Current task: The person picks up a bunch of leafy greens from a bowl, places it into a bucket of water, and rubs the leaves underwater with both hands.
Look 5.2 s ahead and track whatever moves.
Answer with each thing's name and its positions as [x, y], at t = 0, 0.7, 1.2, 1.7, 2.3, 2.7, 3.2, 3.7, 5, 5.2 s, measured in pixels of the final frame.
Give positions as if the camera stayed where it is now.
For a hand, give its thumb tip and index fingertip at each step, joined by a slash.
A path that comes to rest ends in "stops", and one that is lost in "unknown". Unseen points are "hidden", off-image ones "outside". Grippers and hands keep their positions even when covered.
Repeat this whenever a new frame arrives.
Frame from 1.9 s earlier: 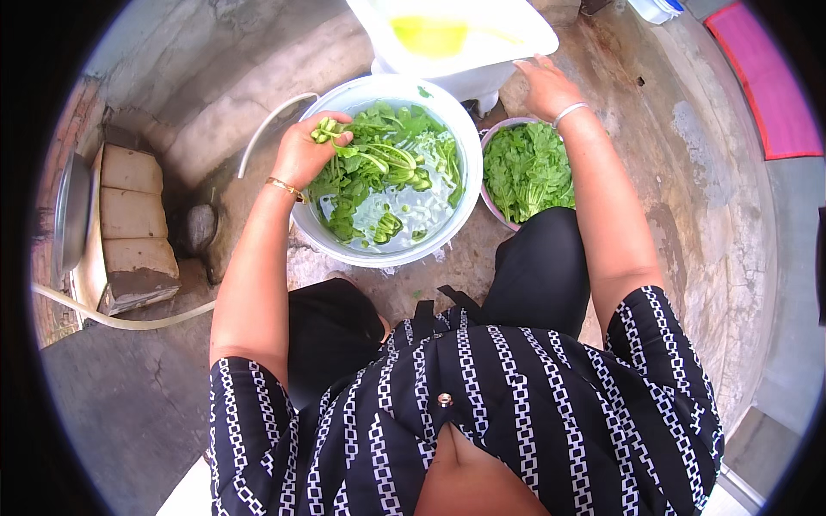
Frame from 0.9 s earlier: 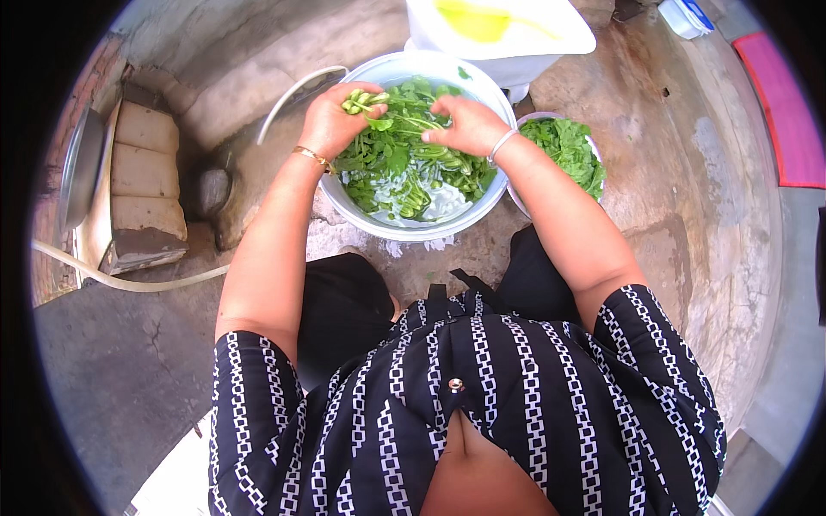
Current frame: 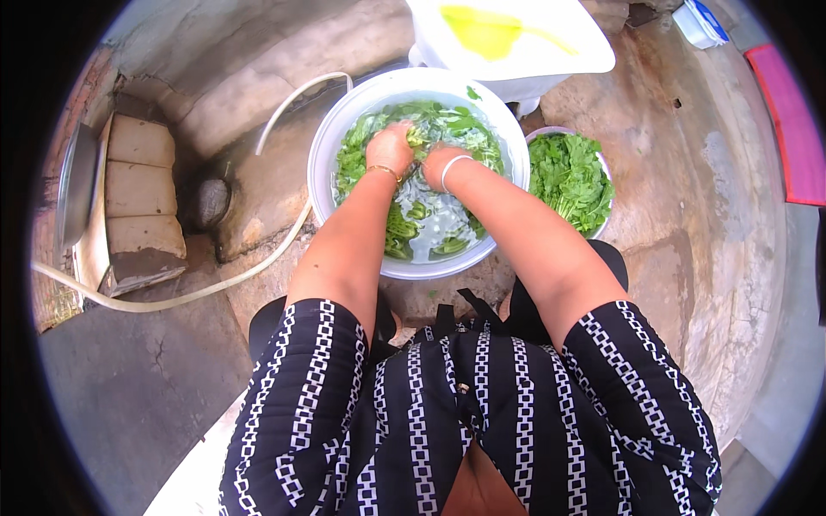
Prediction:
bunch of leafy greens: [416, 137] [382, 120] [424, 179] [426, 180] [405, 137] [418, 135] [403, 94] [418, 128] [436, 164] [530, 169]
left hand: [420, 148]/[415, 128] [409, 79]/[403, 58] [411, 143]/[414, 82] [413, 145]/[417, 99] [425, 132]/[406, 55] [413, 177]/[405, 156] [430, 111]/[416, 59] [418, 174]/[414, 154] [458, 137]/[447, 87] [543, 138]/[521, 94]
right hand: [436, 180]/[431, 164] [397, 117]/[382, 61] [424, 147]/[422, 114] [424, 147]/[427, 112] [399, 89]/[398, 55] [401, 150]/[410, 130] [383, 46]/[381, 32] [409, 148]/[414, 131] [426, 58]/[422, 39] [532, 58]/[526, 39]

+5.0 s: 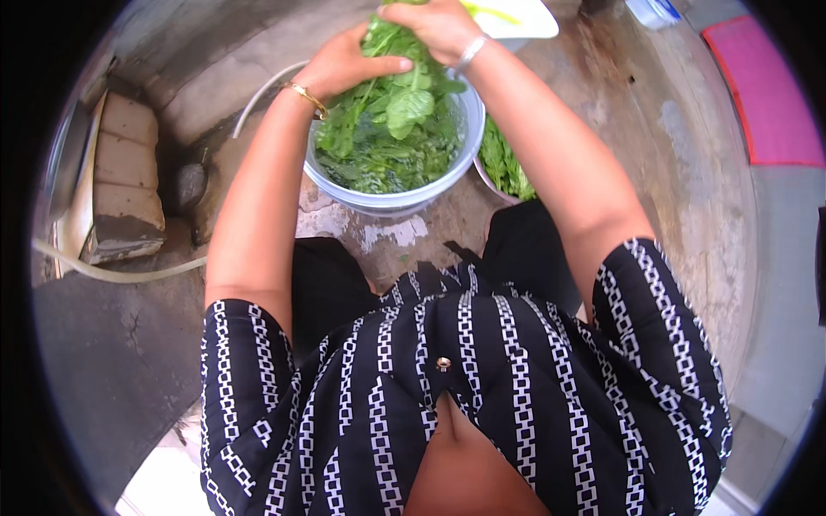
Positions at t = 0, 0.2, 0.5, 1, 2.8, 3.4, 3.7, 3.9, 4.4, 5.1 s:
bunch of leafy greens: [394, 84] [480, 77] [575, 93] [531, 134] [515, 107] stops
bunch of leafy greens: hidden hidden hidden hidden [390, 137] [378, 138] [373, 126] [358, 113] [363, 112] [347, 111]
left hand: [411, 70]/[401, 40] [478, 64]/[460, 40] [565, 96]/[556, 65] [494, 132]/[508, 121] [378, 157]/[388, 144] [371, 151]/[382, 120] [379, 144]/[384, 108] [376, 121]/[371, 105] [373, 114]/[374, 85] [361, 116]/[362, 105]
right hand: [385, 13]/[383, 1] [462, 5]/outside [569, 56]/[572, 44] [482, 175]/[479, 175] [413, 111]/[402, 101] [402, 140]/[389, 129] [387, 126]/[383, 113] [395, 98]/[389, 83] [389, 101]/[384, 93] [394, 118]/[388, 98]

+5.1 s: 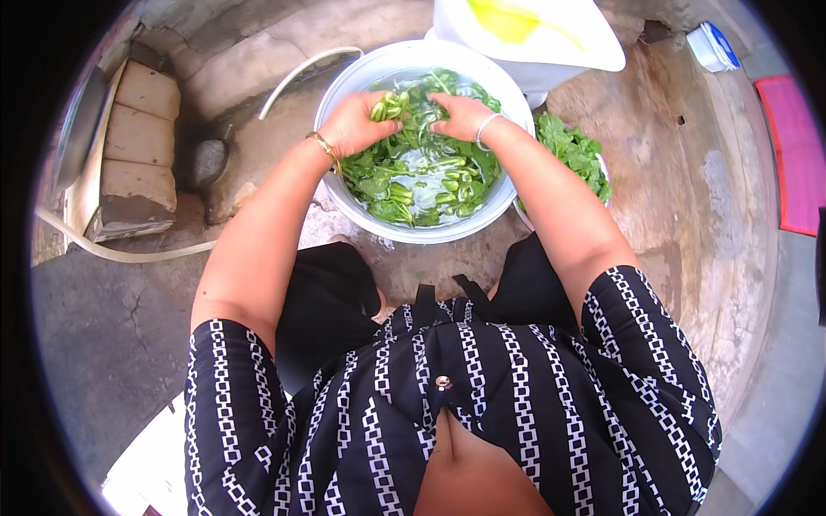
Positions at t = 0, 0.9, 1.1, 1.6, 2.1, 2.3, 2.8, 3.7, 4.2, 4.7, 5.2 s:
bunch of leafy greens: [385, 119] [384, 108] [385, 112] [401, 104] [397, 105] [420, 108] [438, 117] [417, 114] [426, 77] [430, 91] [392, 61]
left hand: [399, 127]/[402, 114] [401, 108]/[393, 96] [399, 116]/[395, 103] [400, 116]/[395, 99] [409, 101]/[400, 76] [420, 113]/[421, 92] [434, 131]/[432, 108] [420, 129]/[415, 107] [463, 22]/[462, 12] [462, 29]/[469, 8] outside
right hand: [436, 131]/[433, 106] [461, 142]/[448, 119] [447, 132]/[439, 113] [431, 96]/[427, 86] [440, 90]/[425, 66] [460, 100]/[453, 83] [462, 136]/[456, 118] [438, 152]/[441, 137] [404, 91]/[437, 21] unknown

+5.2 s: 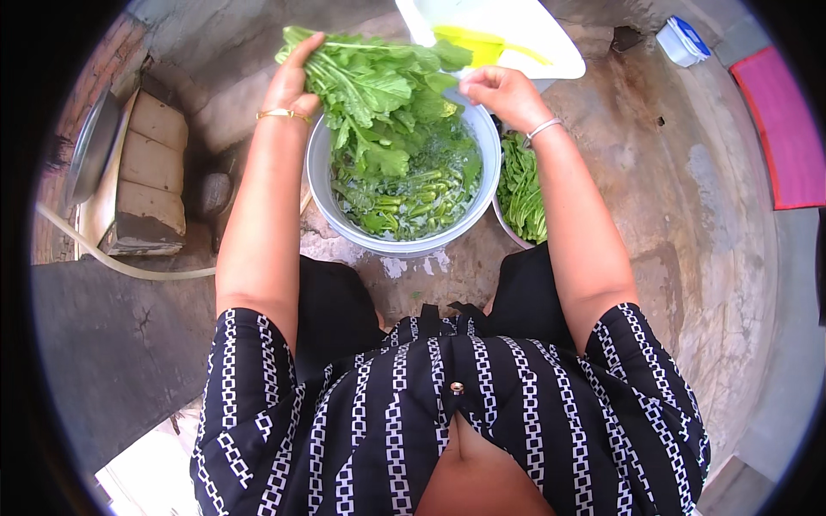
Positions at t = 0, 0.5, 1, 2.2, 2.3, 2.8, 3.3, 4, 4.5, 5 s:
bunch of leafy greens: [372, 93] [373, 100] [363, 126] [376, 96] [380, 98] [389, 114] [400, 107] [396, 112] [411, 105] [649, 196]
torn green leaf piece: hidden hidden hidden hidden hidden [460, 86] [487, 47] [450, 95] [563, 75] [657, 294]
left hand: [325, 36]/[328, 38] [300, 56]/[310, 54] [307, 83]/[325, 62] [308, 56]/[325, 55] [311, 56]/[329, 56] [355, 61]/[363, 66] [357, 54]/[367, 57] [365, 53]/[375, 56] [397, 36]/[396, 37] [682, 168]/[672, 148]
right hand: [462, 90]/[462, 86] [452, 84]/[450, 83] [484, 63]/[472, 64] [429, 101]/[438, 88] [437, 93]/[441, 84] [464, 60]/[463, 60] [519, 37]/[502, 27] [443, 89]/[447, 86] [587, 70]/[575, 67] [681, 306]/[677, 303]

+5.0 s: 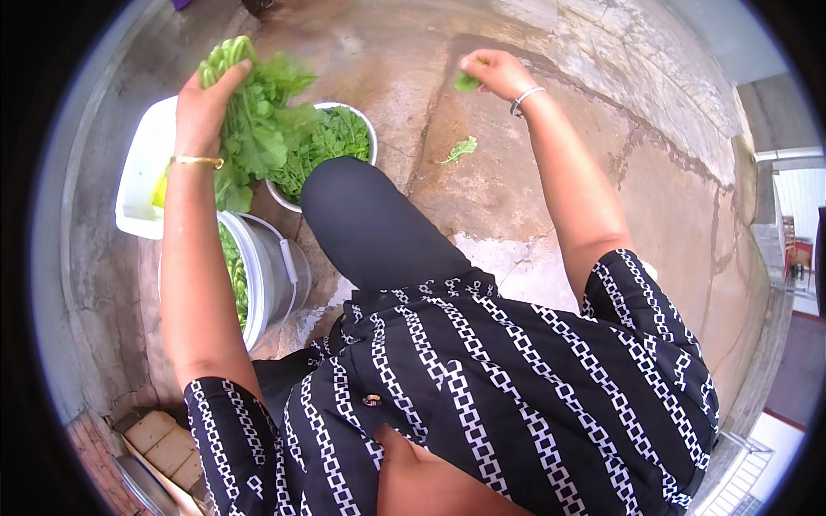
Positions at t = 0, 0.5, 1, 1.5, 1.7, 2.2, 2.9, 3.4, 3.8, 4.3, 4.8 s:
bunch of leafy greens: [258, 110] [315, 96] [274, 54] [324, 146] [319, 141] [253, 175] stops
torn green leaf piece: [466, 81] [494, 142] [494, 142] [494, 142] [494, 142] hidden hidden hidden hidden hidden hidden
bunch of leafy greens: hidden hidden hidden hidden hidden hidden [203, 301] [213, 276] [187, 280] [188, 298] [180, 284]
left hand: [242, 66]/[238, 64] [312, 49]/[301, 45] [311, 42]/[321, 29] [340, 183]/[354, 174] [331, 171]/[339, 156] [156, 262]/[154, 251] [199, 306]/[196, 298] [214, 286]/[213, 282] [187, 286]/[189, 279] [176, 304]/[183, 302] [177, 279]/[175, 282]
right hand: [460, 68]/[460, 69] [452, 76]/[450, 80] [306, 18]/[295, 33] [348, 156]/[356, 144] [354, 141]/[358, 136] [168, 230]/[167, 224] [203, 290]/[203, 290] [226, 275]/[224, 271] [185, 273]/[185, 270] [180, 281]/[185, 280] [237, 262]/[232, 258]

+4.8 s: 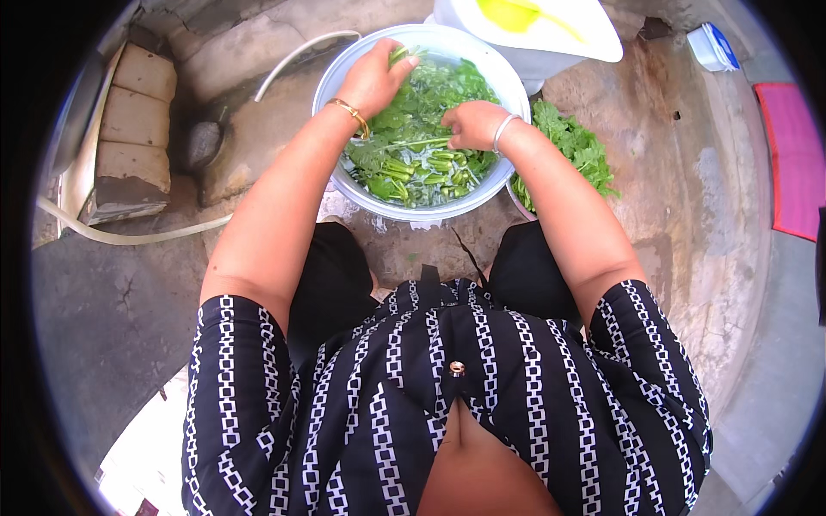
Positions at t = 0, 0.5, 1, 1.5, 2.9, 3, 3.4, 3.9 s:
bunch of leafy greens: [403, 64] [399, 68] [396, 88] [407, 89] [392, 96] [393, 93] [407, 101] [411, 103]
left hand: [412, 62]/[399, 55] [413, 73]/[397, 60] [409, 99]/[397, 85] [420, 113]/[408, 78] [402, 102]/[404, 80] [398, 102]/[404, 79] [417, 116]/[417, 81] [417, 117]/[417, 79]
right hand: [453, 138]/[449, 125] [409, 176]/[394, 152] [396, 163]/[387, 150] [427, 95]/[423, 89] [441, 156]/[436, 135] [440, 137]/[434, 121] [427, 99]/[424, 85] [426, 104]/[420, 85]

